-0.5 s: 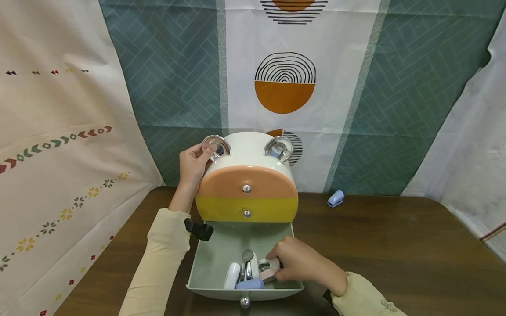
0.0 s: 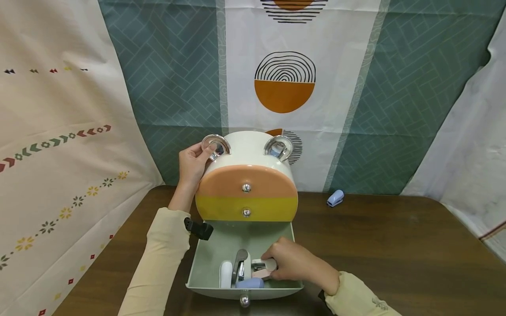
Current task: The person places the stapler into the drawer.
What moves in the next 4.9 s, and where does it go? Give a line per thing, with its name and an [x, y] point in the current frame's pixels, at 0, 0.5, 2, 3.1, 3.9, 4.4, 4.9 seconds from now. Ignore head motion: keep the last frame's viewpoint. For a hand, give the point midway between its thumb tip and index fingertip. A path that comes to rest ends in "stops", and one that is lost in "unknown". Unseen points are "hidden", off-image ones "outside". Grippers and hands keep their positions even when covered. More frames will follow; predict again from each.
small blue stapler: [335, 197] [335, 197] [336, 199] [332, 209] [331, 212] [323, 224] [304, 244]
right hand: [265, 270] [264, 269] [335, 194] [335, 209] [336, 212] [328, 225] [306, 244]

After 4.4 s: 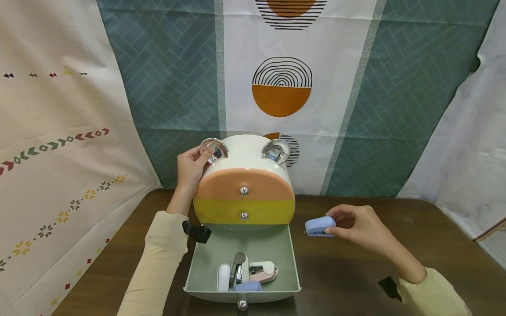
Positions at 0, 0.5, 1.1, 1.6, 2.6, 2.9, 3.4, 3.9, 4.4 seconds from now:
small blue stapler: [320, 226] [302, 246] [278, 272] [270, 280] [264, 281] stops
right hand: [324, 227] [303, 246] [278, 269] [270, 280] [263, 280] [264, 281] [257, 306] [254, 312] outside

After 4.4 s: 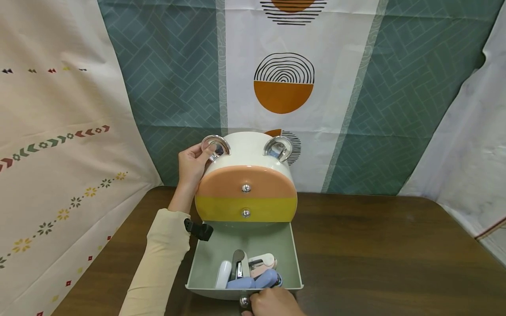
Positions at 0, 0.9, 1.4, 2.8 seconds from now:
green drawer with silver knob: [245, 262] [244, 259] [246, 244] [240, 229]
right hand: [250, 315] [245, 306] [248, 270] [247, 238]

